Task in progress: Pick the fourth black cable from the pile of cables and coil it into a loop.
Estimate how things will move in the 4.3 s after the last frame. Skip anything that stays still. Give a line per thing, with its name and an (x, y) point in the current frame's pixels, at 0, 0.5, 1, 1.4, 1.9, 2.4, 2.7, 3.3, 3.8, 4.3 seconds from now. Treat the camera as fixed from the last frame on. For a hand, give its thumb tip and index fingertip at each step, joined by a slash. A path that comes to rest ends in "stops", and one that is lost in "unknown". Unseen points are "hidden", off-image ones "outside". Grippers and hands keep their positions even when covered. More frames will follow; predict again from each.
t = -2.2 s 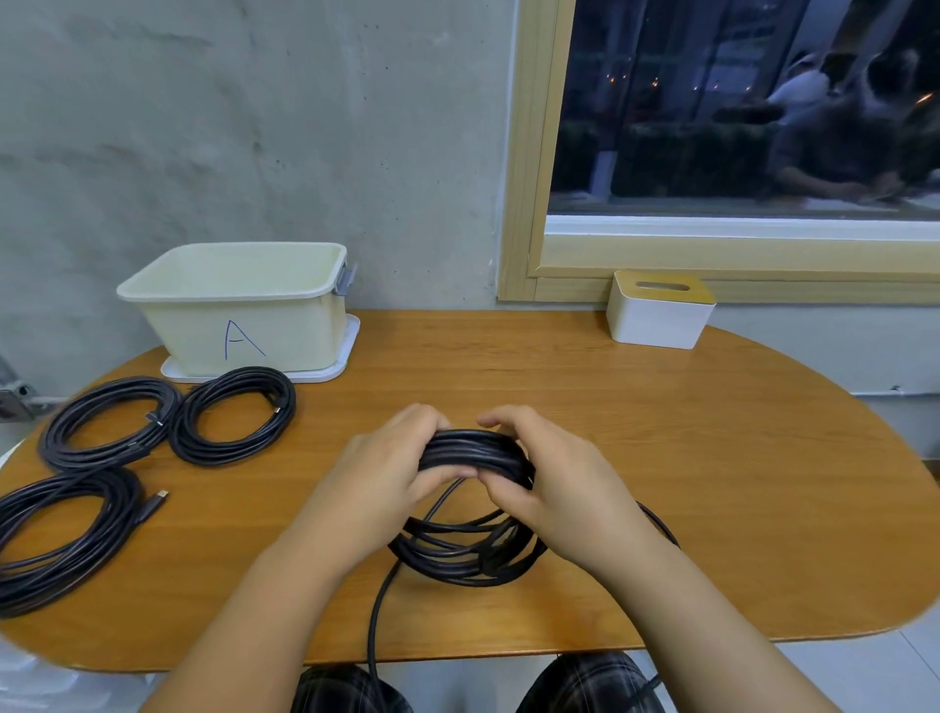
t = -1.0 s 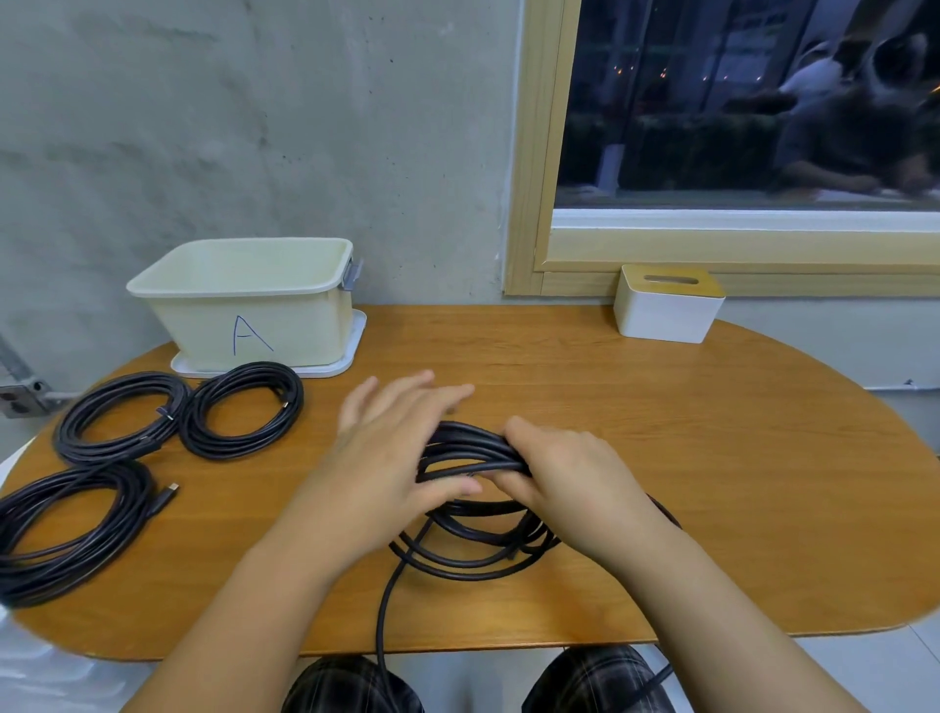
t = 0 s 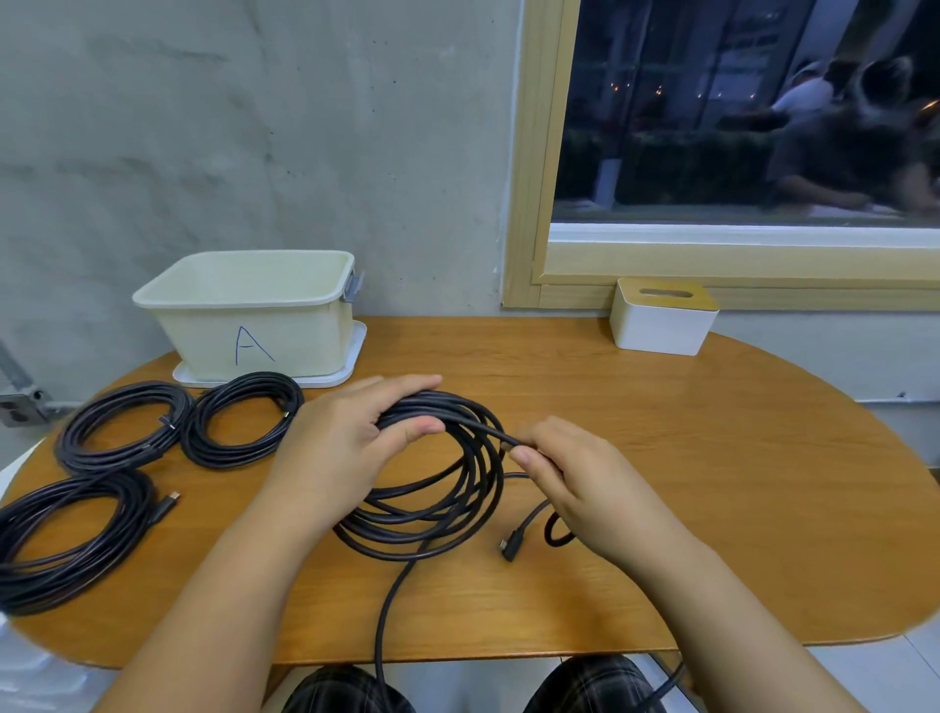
long black cable: (448, 409) (469, 406) (458, 407) (473, 422) (462, 365) (415, 234) (440, 210) (497, 305) (465, 342) (448, 394)
left hand: (444, 425)/(454, 375) (466, 417)/(483, 367) (443, 414)/(466, 378) (520, 457)/(517, 391) (465, 363)/(448, 360) (386, 212)/(374, 232) (409, 174)/(399, 196) (497, 293)/(471, 304) (449, 341)/(460, 317) (412, 400)/(422, 352)
right hand: (510, 445)/(497, 445) (473, 463)/(483, 415) (468, 436)/(489, 450) (466, 434)/(484, 407) (502, 422)/(498, 417) (547, 439)/(529, 449) (638, 364)/(645, 370) (552, 340)/(553, 252) (498, 372)/(519, 344) (467, 456)/(470, 430)

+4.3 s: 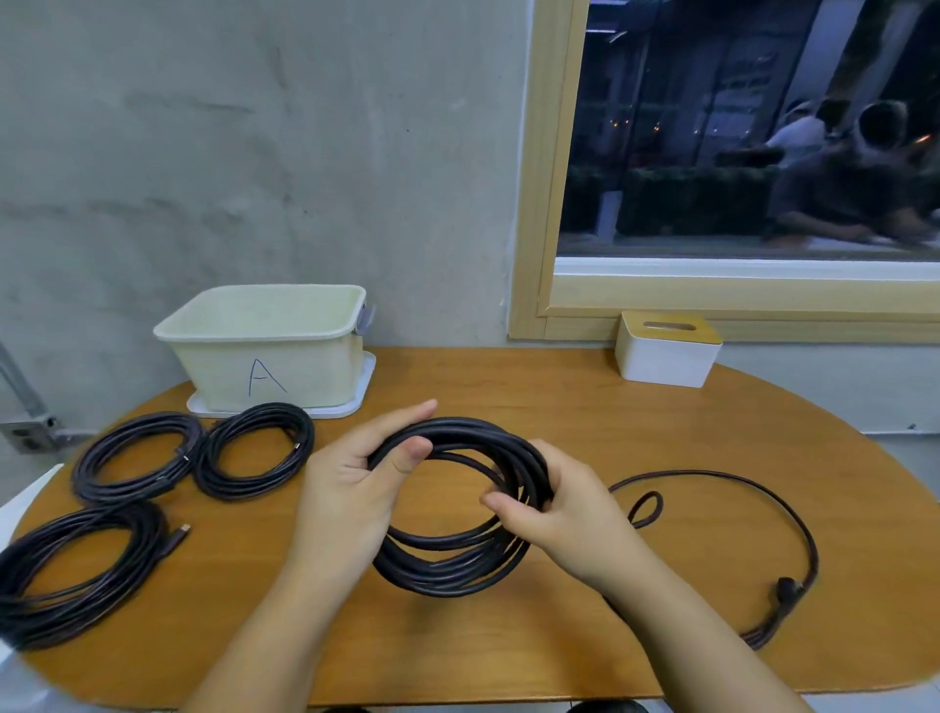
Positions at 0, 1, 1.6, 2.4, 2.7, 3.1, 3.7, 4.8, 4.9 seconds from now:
long black cable: (463, 434) (459, 481) (459, 435) (455, 448) (450, 453) (454, 447) (488, 475) (458, 445) (458, 452)
left hand: (432, 445)/(439, 395) (509, 505)/(520, 424) (407, 445)/(425, 407) (391, 465)/(410, 421) (402, 484)/(413, 431) (427, 485)/(421, 414) (482, 486)/(493, 430) (446, 489)/(420, 402) (469, 514)/(434, 388)
right hand: (480, 493)/(481, 468) (458, 488)/(457, 463) (483, 485)/(484, 444) (486, 479)/(498, 474) (473, 479)/(477, 468) (488, 469)/(481, 450) (481, 496)/(511, 439) (489, 470)/(478, 437) (486, 473)/(475, 439)

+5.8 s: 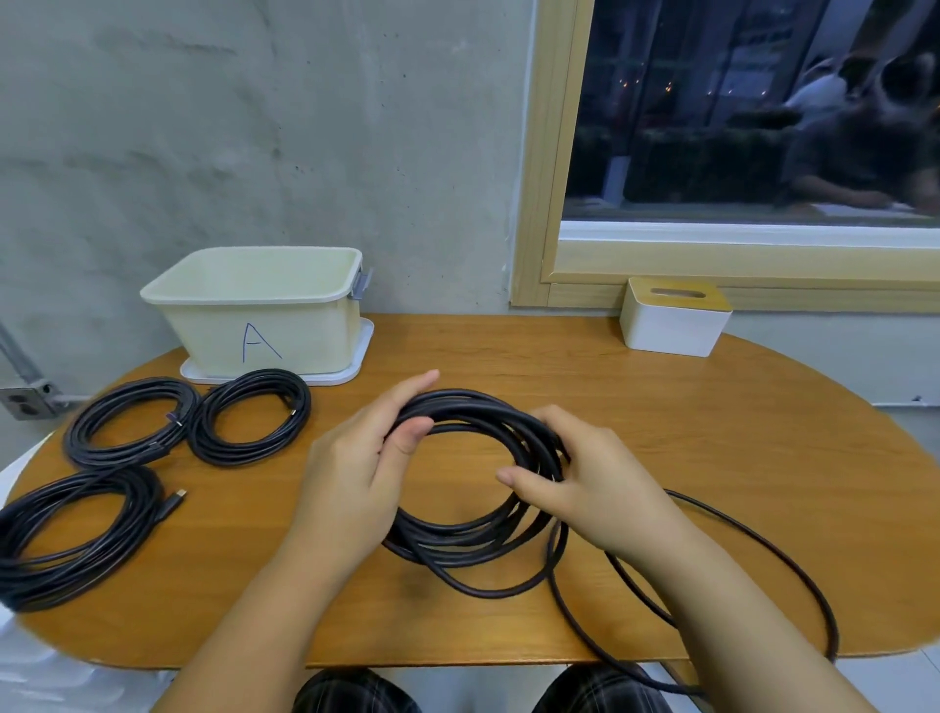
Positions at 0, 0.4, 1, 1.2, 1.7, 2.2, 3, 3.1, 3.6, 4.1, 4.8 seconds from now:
long black cable: (470, 410) (475, 415) (484, 465) (478, 434) (475, 449) (498, 470) (469, 423) (466, 425) (490, 472) (464, 415) (492, 469)
left hand: (425, 411)/(444, 369) (432, 443)/(450, 383) (507, 483)/(515, 403) (449, 429)/(468, 386) (449, 463)/(469, 410) (508, 481)/(517, 403) (430, 441)/(444, 391) (425, 449)/(442, 395) (506, 488)/(521, 410) (410, 423)/(423, 378) (534, 515)/(527, 391)
right hand: (492, 469)/(503, 442) (502, 448)/(506, 426) (469, 486)/(482, 433) (484, 476)/(494, 449) (489, 470)/(503, 455) (484, 483)/(477, 458) (492, 474)/(489, 436) (491, 472)/(483, 422) (473, 496)/(473, 450) (502, 472)/(493, 414) (486, 490)/(466, 440)

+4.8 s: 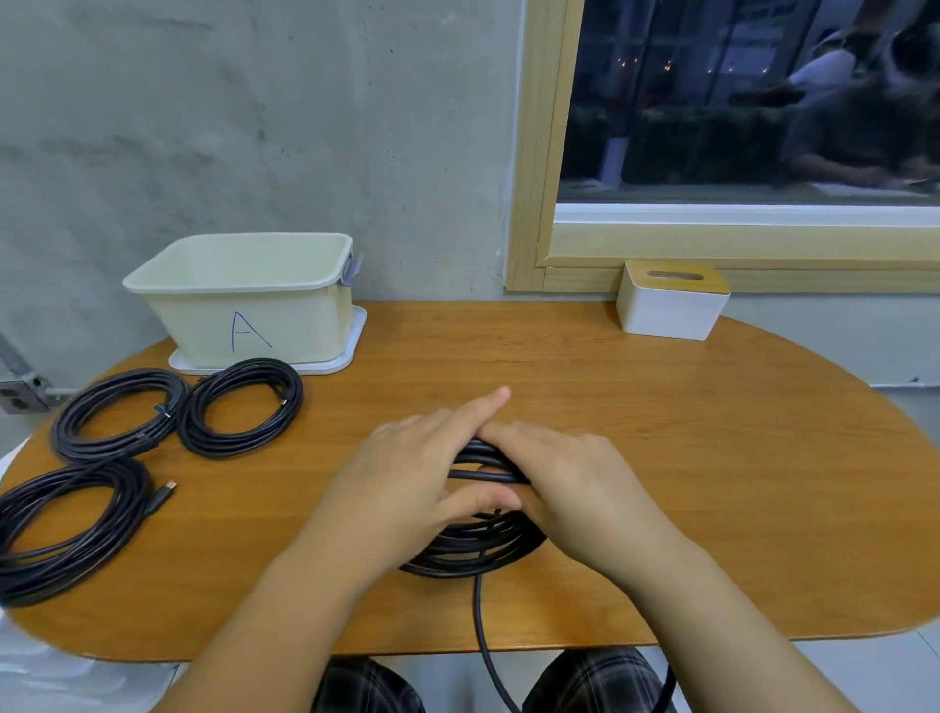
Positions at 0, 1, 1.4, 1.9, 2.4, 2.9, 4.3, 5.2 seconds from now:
long black cable: (482, 457) (459, 397) (450, 395) (457, 419) (466, 457) (457, 436) (474, 421) (468, 460)
left hand: (523, 504)/(517, 377) (408, 400)/(423, 357) (384, 396)/(408, 359) (396, 418)/(429, 375) (477, 483)/(468, 358) (428, 445)/(428, 397) (433, 422)/(459, 378) (506, 491)/(519, 398)
right hand: (476, 479)/(455, 427) (494, 454)/(488, 409) (511, 420)/(479, 391) (538, 398)/(510, 429) (481, 409)/(477, 414) (457, 496)/(451, 432) (495, 472)/(499, 450) (450, 476)/(459, 442)

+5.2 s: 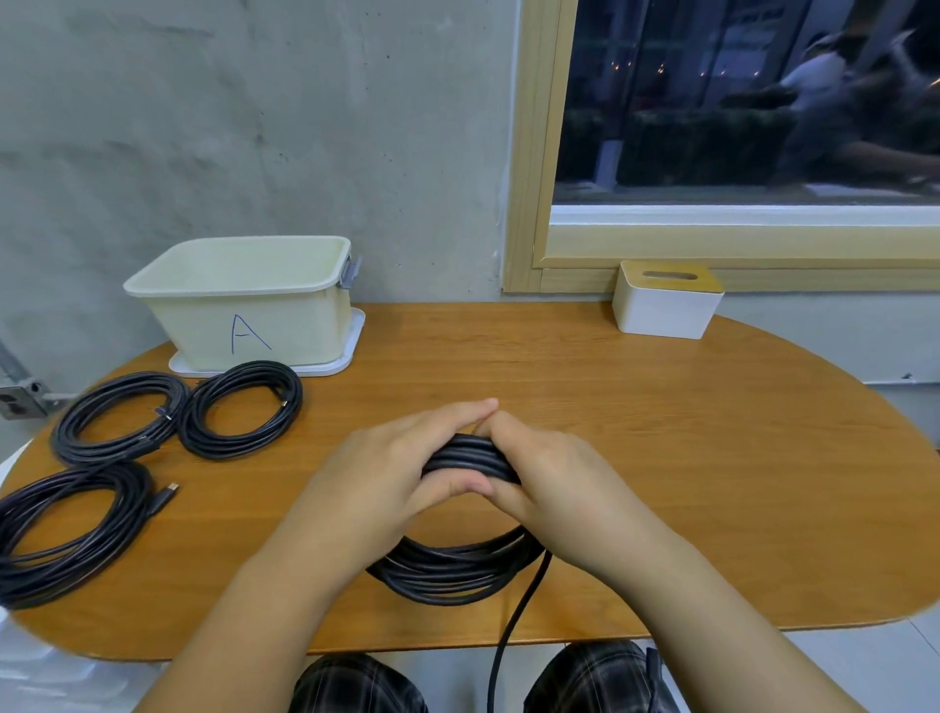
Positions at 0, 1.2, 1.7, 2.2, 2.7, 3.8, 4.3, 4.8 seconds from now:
long black cable: (468, 454) (460, 442) (476, 420) (467, 400) (479, 434) (465, 439) (464, 378) (457, 361)
left hand: (507, 483)/(518, 393) (489, 484)/(478, 378) (455, 434)/(467, 365) (441, 425)/(440, 365) (483, 451)/(506, 370) (489, 463)/(510, 381) (439, 397)/(443, 340) (417, 391)/(413, 331)
right hand: (451, 471)/(459, 438) (465, 475)/(445, 417) (486, 474)/(503, 398) (508, 446)/(490, 391) (473, 456)/(480, 404) (468, 455)/(441, 410) (485, 449)/(497, 374) (502, 417)/(501, 367)

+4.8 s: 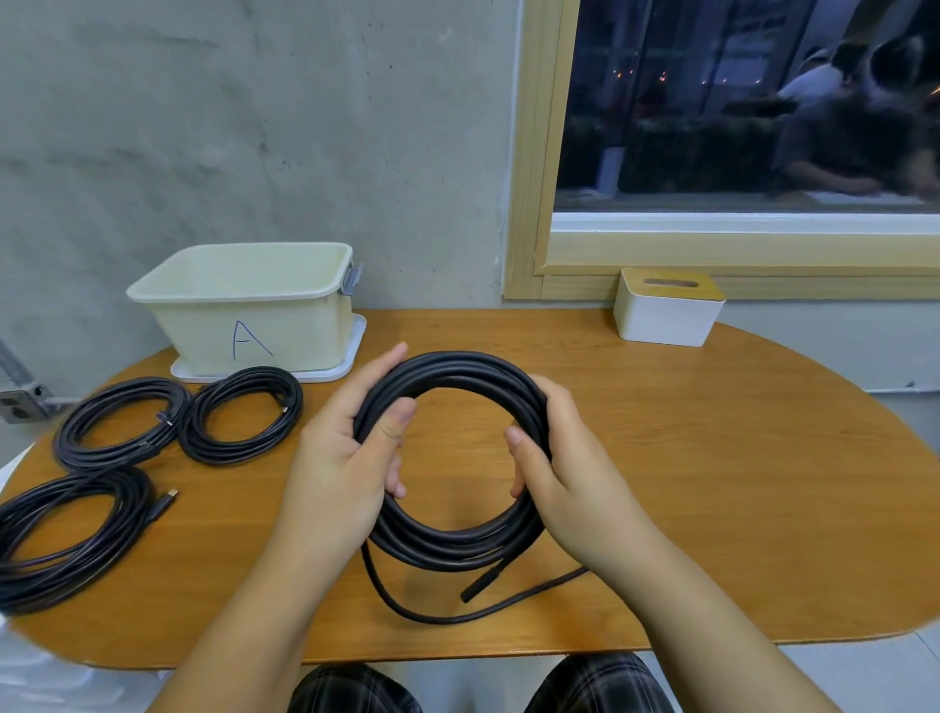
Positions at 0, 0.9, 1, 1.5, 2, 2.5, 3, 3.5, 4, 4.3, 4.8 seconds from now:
long black cable: (455, 370) (370, 420) (369, 422) (372, 443) (402, 447) (439, 445) (439, 432) (434, 425) (439, 436) (438, 435) (434, 426)
left hand: (415, 400)/(412, 340) (316, 428)/(311, 400) (312, 431)/(307, 408) (308, 467)/(313, 453) (355, 464)/(353, 440) (413, 462)/(413, 423) (411, 446)/(426, 414) (397, 443)/(407, 407) (395, 459)/(406, 418) (398, 457)/(413, 415) (392, 439)/(408, 403)
right hand: (500, 426)/(500, 376) (492, 541)/(500, 527) (483, 535)/(496, 518) (492, 514)/(491, 508) (516, 402)/(509, 396) (465, 416)/(466, 402) (453, 414)/(446, 395) (471, 449)/(464, 398) (505, 445)/(492, 431) (508, 437)/(490, 415) (451, 471)/(452, 449)

